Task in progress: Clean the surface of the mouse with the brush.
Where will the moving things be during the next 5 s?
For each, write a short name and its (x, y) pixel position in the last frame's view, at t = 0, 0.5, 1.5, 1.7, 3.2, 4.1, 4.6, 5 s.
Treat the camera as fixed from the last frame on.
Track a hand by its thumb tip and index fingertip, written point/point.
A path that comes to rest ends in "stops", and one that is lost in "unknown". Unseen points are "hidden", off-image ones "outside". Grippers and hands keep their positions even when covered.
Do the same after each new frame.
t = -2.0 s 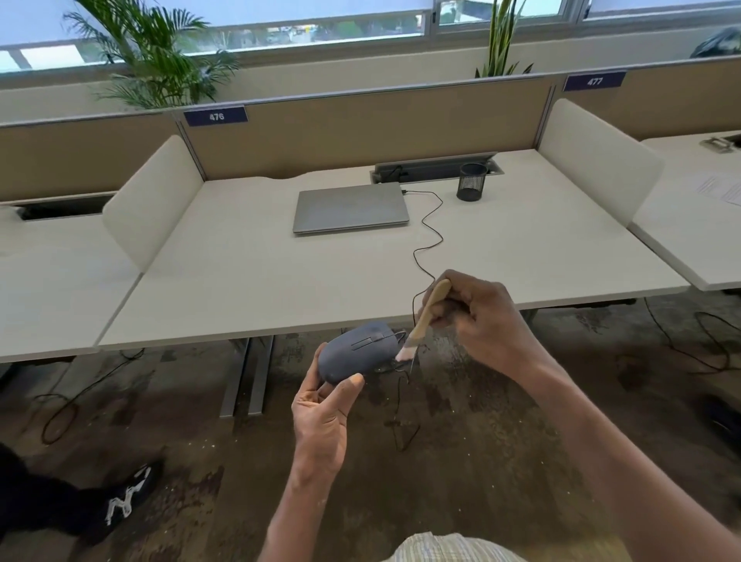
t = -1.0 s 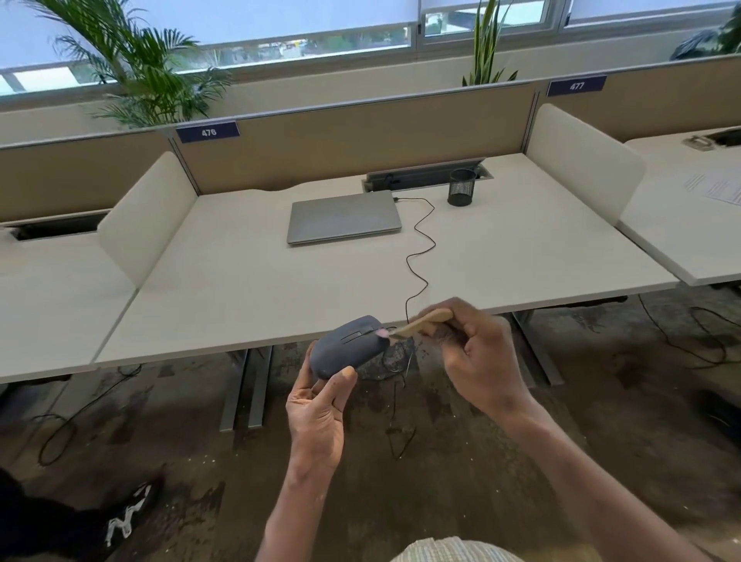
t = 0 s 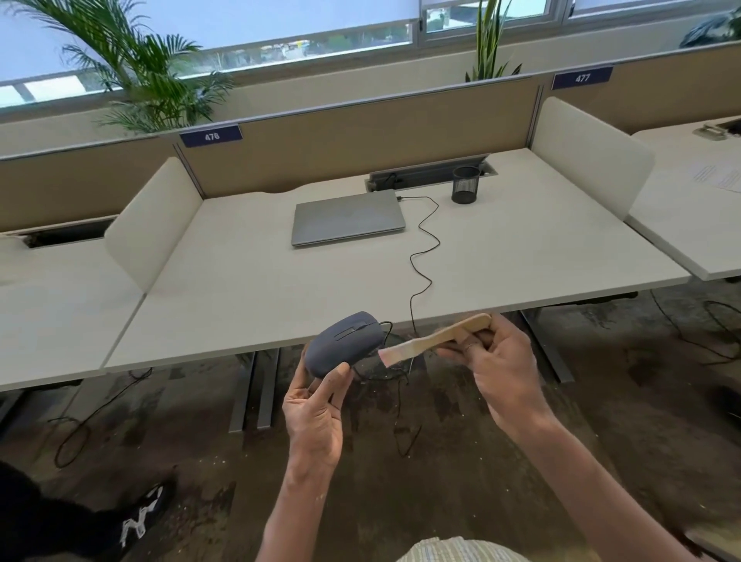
dark gray wired mouse: (344, 343) (340, 344) (339, 359) (334, 354) (349, 356) (340, 349) (342, 353) (346, 347)
small wooden-handled brush: (434, 340) (408, 360) (350, 359) (330, 371) (378, 293) (381, 314) (349, 322) (379, 332)
left hand: (341, 374)/(321, 344) (340, 371)/(317, 345) (361, 376)/(328, 346) (354, 378)/(321, 345) (356, 385)/(321, 350) (348, 375)/(316, 348) (360, 372)/(328, 343) (357, 372)/(325, 345)
right hand: (455, 333)/(451, 324) (415, 367)/(423, 361) (346, 357)/(351, 358) (337, 358)/(342, 367) (391, 274)/(388, 275) (400, 306)/(386, 300) (353, 316)/(353, 317) (390, 324)/(386, 320)

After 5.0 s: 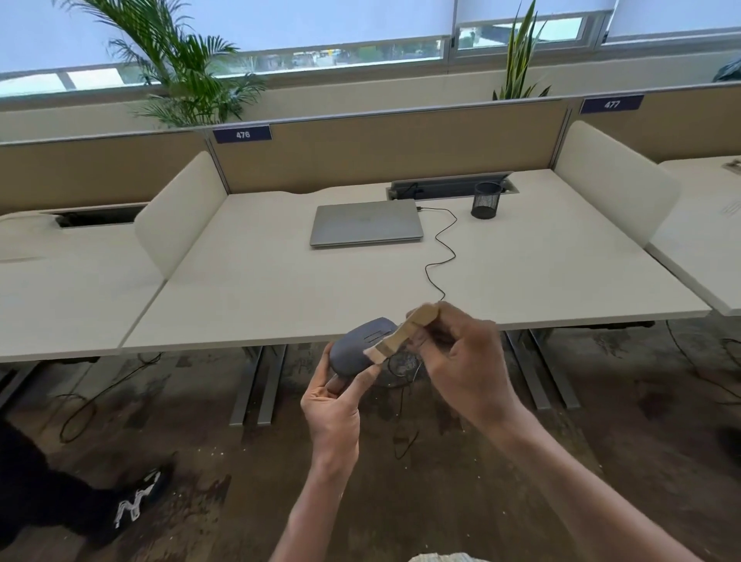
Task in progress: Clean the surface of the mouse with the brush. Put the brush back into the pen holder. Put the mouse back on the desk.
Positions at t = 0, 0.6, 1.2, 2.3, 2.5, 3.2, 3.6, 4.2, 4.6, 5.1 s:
dark gray wired mouse: (364, 346) (418, 330) (496, 292) (489, 209) (492, 203) (490, 202) (489, 206) (490, 203) (494, 201) (508, 220)
small wooden-handled brush: (401, 334) (543, 294) (593, 244) (547, 149) (528, 148) (498, 182) (496, 187) stops
left hand: (373, 372)/(343, 343) (434, 354)/(383, 333) (522, 307)/(466, 301) (505, 218)/(476, 217) (508, 211)/(480, 211) (506, 209)/(480, 210) (506, 212)/(479, 214) (505, 209)/(479, 212) (510, 205)/(484, 209) (502, 231)/(503, 227)
right hand: (412, 327)/(409, 323) (547, 290)/(547, 281) (593, 243)/(591, 235) (560, 143)/(551, 146) (537, 142)/(531, 146) (501, 172)/(494, 173) (499, 175)/(491, 177) (506, 170)/(502, 172) (501, 198)/(499, 194) (516, 221)/(514, 217)

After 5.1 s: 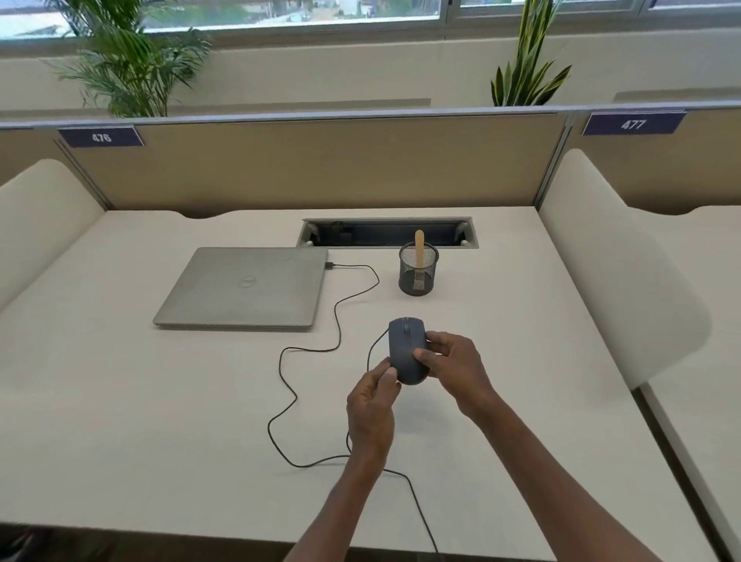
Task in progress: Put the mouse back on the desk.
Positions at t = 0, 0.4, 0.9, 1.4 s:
dark gray wired mouse: (408, 349) (412, 372) stops
left hand: (389, 374)/(395, 362) (393, 390)/(408, 387) (390, 396)/(399, 396) (389, 397)/(387, 411)
right hand: (419, 353)/(425, 335) (424, 378)/(421, 375) (423, 384)/(424, 388) (422, 381)/(428, 388)

